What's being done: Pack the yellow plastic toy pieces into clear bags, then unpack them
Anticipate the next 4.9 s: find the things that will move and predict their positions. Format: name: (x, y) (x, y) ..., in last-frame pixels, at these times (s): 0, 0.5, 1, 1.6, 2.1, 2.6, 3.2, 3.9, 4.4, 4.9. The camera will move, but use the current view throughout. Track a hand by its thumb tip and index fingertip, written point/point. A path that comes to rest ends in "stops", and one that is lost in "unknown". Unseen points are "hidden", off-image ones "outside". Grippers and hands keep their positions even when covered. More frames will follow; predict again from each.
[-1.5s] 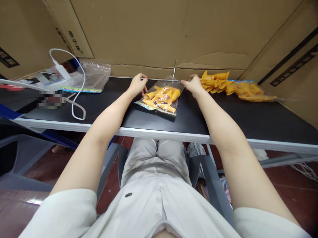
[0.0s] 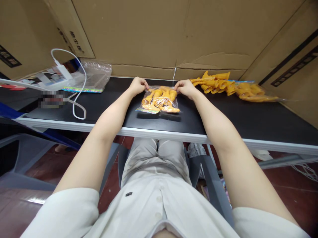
clear bag filled with yellow toy pieces: (160, 100) (158, 100) (159, 102) (201, 57) (268, 81) (265, 83) (262, 87) stops
clear bag with colorful header: (92, 77) (92, 77) (92, 77) (92, 77) (92, 77) (92, 77) (92, 77) (92, 77) (92, 76) (100, 68)
left hand: (146, 89)/(147, 88) (146, 89)/(147, 91) (153, 82)/(156, 85) (143, 79)/(145, 77) (145, 83)/(148, 80) (144, 84)/(149, 81) (144, 85)/(146, 80) (125, 87)/(111, 82) (118, 87)/(108, 83) (135, 73)/(125, 64)
right hand: (176, 92)/(174, 88) (165, 92)/(175, 89) (163, 94)/(167, 93) (215, 59)/(215, 56) (261, 67)/(234, 74) unknown

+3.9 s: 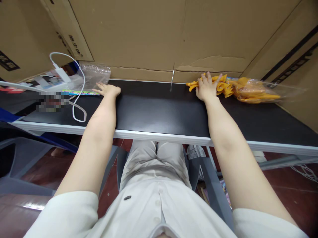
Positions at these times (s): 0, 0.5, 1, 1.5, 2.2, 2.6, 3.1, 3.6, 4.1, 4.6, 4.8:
clear bag with colorful header: (90, 79) (91, 78) (98, 71) (157, 48) (155, 83) (152, 83) (152, 82) (152, 82) (152, 84) (147, 83) (144, 82)
yellow plastic toy horn: hidden hidden hidden (195, 85) (195, 84) (194, 85) (192, 88) (185, 84) (173, 81) (170, 91) (171, 92)
left hand: (124, 89)/(110, 84) (117, 89)/(106, 85) (133, 76)/(123, 67) (151, 86)/(160, 74) (142, 92)/(148, 89) (141, 91)/(145, 85) (140, 92)/(143, 86) (139, 92)/(142, 87) (142, 93)/(142, 84) (140, 92)/(136, 84) (139, 91)/(135, 84)
right hand: (196, 87)/(194, 77) (197, 88)/(196, 80) (197, 87)/(195, 79) (197, 87)/(196, 80) (202, 83)/(198, 79) (196, 84)/(193, 81) (195, 82)/(190, 84) (188, 79)/(182, 78) (175, 83)/(169, 79) (169, 90)/(168, 90) (171, 95)/(177, 93)

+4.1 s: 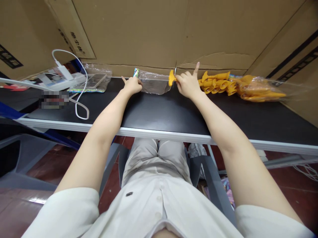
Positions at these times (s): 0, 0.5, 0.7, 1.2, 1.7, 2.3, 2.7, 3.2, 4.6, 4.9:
clear bag with colorful header: (154, 81) (149, 81) (146, 80) (139, 85) (141, 84) (141, 84) (144, 85) (146, 88) (161, 90) (159, 87)
yellow plastic toy horn: (175, 79) (172, 89) (174, 90) (177, 81) (170, 92) (171, 92) (167, 88) (160, 91) (155, 92) (150, 90)
left hand: (144, 91)/(144, 82) (142, 90)/(138, 82) (141, 89)/(137, 82) (153, 86)/(151, 87) (157, 92)/(153, 90) (157, 90)/(159, 89) (161, 90)/(163, 89) (137, 85)/(127, 77) (144, 91)/(151, 89) (140, 88)/(142, 87)
right hand: (177, 81)/(171, 77) (171, 88)/(171, 88) (173, 93)/(180, 92) (178, 87)/(183, 86) (171, 98)/(175, 95) (168, 95)/(175, 95) (166, 92)/(169, 89) (164, 95)/(164, 93) (161, 94)/(163, 89) (171, 90)/(172, 88)

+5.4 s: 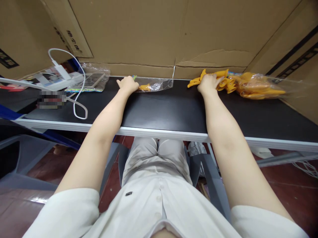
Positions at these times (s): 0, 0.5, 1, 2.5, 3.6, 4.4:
clear bag with colorful header: (153, 85) (154, 86) (157, 88) (161, 89) stops
yellow plastic toy horn: (144, 87) (144, 88) (147, 90) (152, 88) (153, 84) (156, 84)
yellow plastic toy horn: (196, 82) (172, 84) (166, 88) (155, 93) stops
left hand: (135, 86)/(132, 82) (136, 85)/(136, 86) (141, 87)/(142, 89) (144, 91)/(149, 87) (143, 90)/(148, 88) (148, 87)/(151, 85)
right hand: (198, 82)/(199, 80) (174, 89)/(173, 83) (168, 93)/(168, 88) (165, 94)/(167, 92) (164, 100)/(163, 90) (164, 98)/(160, 93)

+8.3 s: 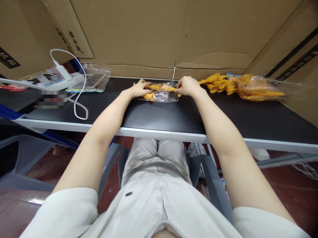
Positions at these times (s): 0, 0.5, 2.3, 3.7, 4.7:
yellow plastic toy horn: (171, 89) (171, 87) (155, 85) stops
right hand: (172, 92)/(176, 90) (172, 91)/(176, 88) (160, 93)/(162, 88) (157, 96)/(156, 93) (158, 94)/(157, 90)

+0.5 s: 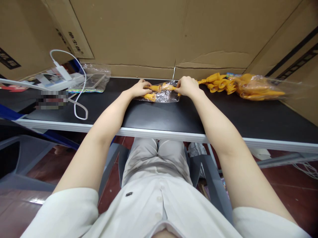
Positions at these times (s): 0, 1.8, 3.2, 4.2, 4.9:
yellow plastic toy horn: (170, 87) (155, 85) stops
right hand: (172, 91)/(176, 88) (159, 93)/(162, 88) (157, 96)/(156, 93) (158, 94)/(156, 90) (164, 91)/(161, 85)

